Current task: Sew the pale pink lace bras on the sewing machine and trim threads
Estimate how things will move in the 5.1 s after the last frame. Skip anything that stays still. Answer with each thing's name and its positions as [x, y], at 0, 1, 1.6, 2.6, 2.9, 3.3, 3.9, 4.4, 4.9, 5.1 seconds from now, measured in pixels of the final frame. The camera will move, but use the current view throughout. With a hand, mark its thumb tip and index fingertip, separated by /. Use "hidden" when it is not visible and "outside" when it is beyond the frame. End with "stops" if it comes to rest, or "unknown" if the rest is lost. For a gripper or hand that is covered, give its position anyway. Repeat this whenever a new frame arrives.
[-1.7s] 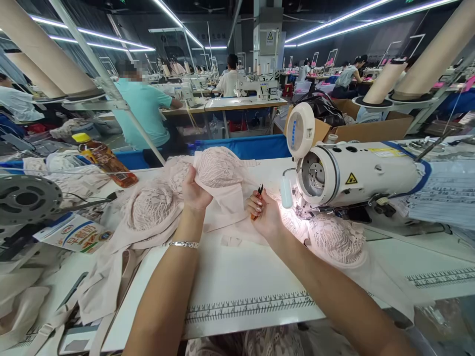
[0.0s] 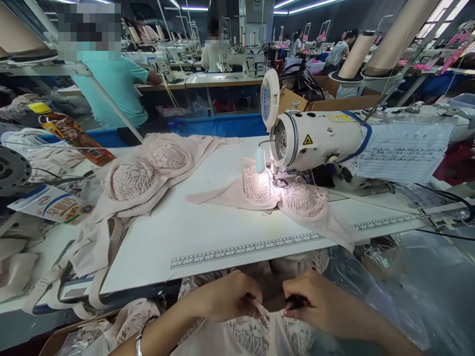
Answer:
pale pink lace bra: [266, 331] [277, 331] [301, 337] [268, 318] [263, 309] [260, 308] [273, 323] [280, 316] [282, 313] [282, 312]
black and red thread snips: [295, 301] [312, 268] hidden [340, 313] [356, 298] [344, 281] [329, 292] [339, 289] [340, 282] [340, 280]
left hand: [260, 325]/[262, 321] [252, 271]/[235, 284] [274, 261]/[264, 249] [275, 282]/[266, 280] [263, 274]/[257, 273] [258, 268]/[255, 268] [307, 320]/[299, 294] [305, 287]/[292, 296] [310, 282]/[295, 291] [311, 284]/[296, 294]
right hand: [284, 313]/[304, 309] [305, 279]/[314, 288] unknown

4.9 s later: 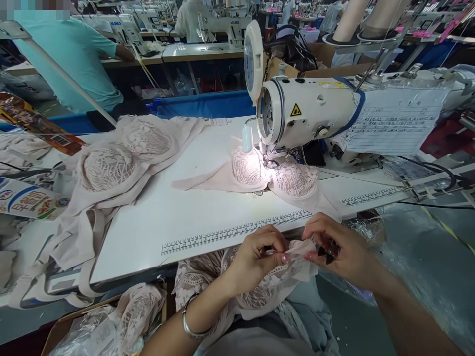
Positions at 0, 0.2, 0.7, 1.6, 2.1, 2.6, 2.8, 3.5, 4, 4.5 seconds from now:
pale pink lace bra: [271, 284] [271, 283] [270, 283] [273, 287] [275, 281] [273, 280] [273, 279] [251, 277] [244, 276] [239, 234]
black and red thread snips: [327, 252] [327, 251] [331, 243] [334, 241] [336, 237] [324, 238] [330, 233] hidden hidden [294, 192]
left hand: [297, 255]/[283, 264] [298, 257]/[285, 267] [298, 257]/[286, 266] [308, 264]/[301, 244] [308, 238]/[303, 245] [303, 243]/[301, 250] [303, 238]/[302, 247] unknown
right hand: [303, 249]/[305, 245] [302, 250]/[308, 247] [308, 246]/[310, 251] [307, 241]/[317, 243] [326, 224]/[317, 241] [299, 234]/[301, 237] [317, 225]/[310, 232] unknown

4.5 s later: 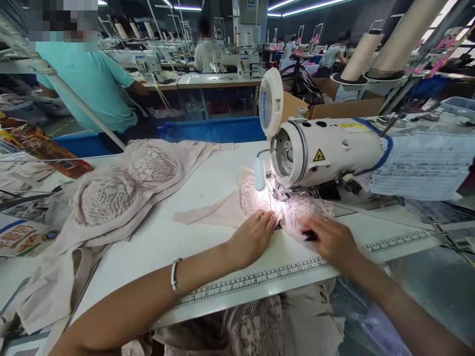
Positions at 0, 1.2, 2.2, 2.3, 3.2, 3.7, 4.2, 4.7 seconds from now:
black and red thread snips: [310, 235] [293, 216] [290, 214] [290, 210] [291, 206] [292, 215] stops
left hand: [272, 232]/[275, 230] [260, 216]/[271, 212] unknown
right hand: [307, 229]/[297, 225] [297, 213]/[279, 204] [293, 214]/[285, 212] [289, 210]/[288, 212] [293, 206]/[286, 204] [301, 211]/[278, 205] [297, 210]/[278, 204] [292, 210]/[277, 206]

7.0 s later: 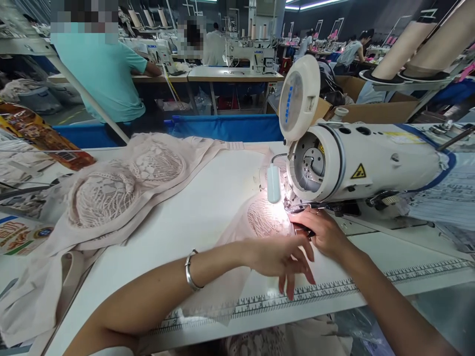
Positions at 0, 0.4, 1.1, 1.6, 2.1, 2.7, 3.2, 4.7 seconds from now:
pale pink lace bra: [267, 213] [269, 208] [270, 210] [269, 210] [269, 209] [266, 202] [268, 207] [260, 204]
black and red thread snips: [304, 230] [307, 233] [310, 232] [314, 236] [315, 236] [314, 239] [318, 234] [313, 237]
left hand: [298, 262]/[311, 265] [279, 233]/[287, 235] [283, 238]/[294, 235] [287, 230]/[282, 233] [287, 228]/[285, 227] [281, 228]/[282, 230] [283, 229]/[280, 230] [285, 232]/[288, 232]
right hand: [307, 225]/[289, 221] [313, 228]/[299, 233] [312, 229]/[299, 233] [308, 225]/[293, 226] [306, 226]/[291, 225] [300, 231]/[295, 234] [308, 224]/[295, 230] [307, 224]/[293, 227]

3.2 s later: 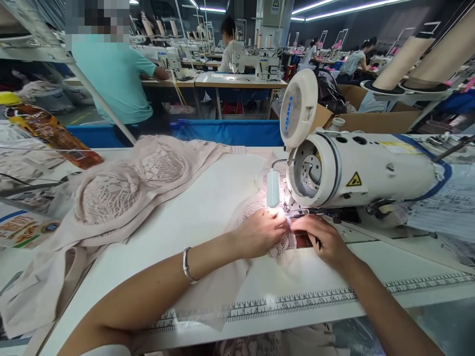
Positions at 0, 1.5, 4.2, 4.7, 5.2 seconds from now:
pale pink lace bra: [256, 344] [256, 344] [262, 281] [269, 280] [270, 285]
pale pink lace bra: [267, 211] [260, 208] [251, 185] stops
black and red thread snips: [316, 240] [311, 243] hidden [302, 280] [292, 293]
left hand: [281, 234]/[278, 234] [283, 236]/[287, 237] [212, 239]/[209, 229] [259, 313]/[261, 321] [277, 302]/[251, 319]

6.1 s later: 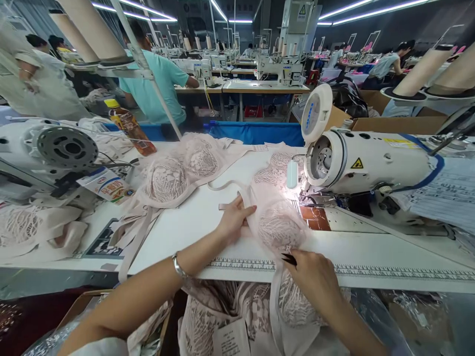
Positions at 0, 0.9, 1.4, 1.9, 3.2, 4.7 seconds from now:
pale pink lace bra: [286, 257] [293, 254] [320, 254] [316, 255] [309, 248] [309, 250]
black and red thread snips: [289, 259] [291, 252] [317, 206] [313, 212] [316, 208] [316, 208]
left hand: [261, 206]/[257, 196] [275, 217]/[280, 214] [309, 247]/[308, 221] [302, 226]/[300, 216] [305, 211]/[297, 211] [303, 205]/[294, 211]
right hand: [289, 257]/[291, 264] [302, 250]/[296, 251] [314, 209]/[313, 212] [309, 212]/[310, 215] [305, 206]/[305, 209] [304, 205]/[305, 208]

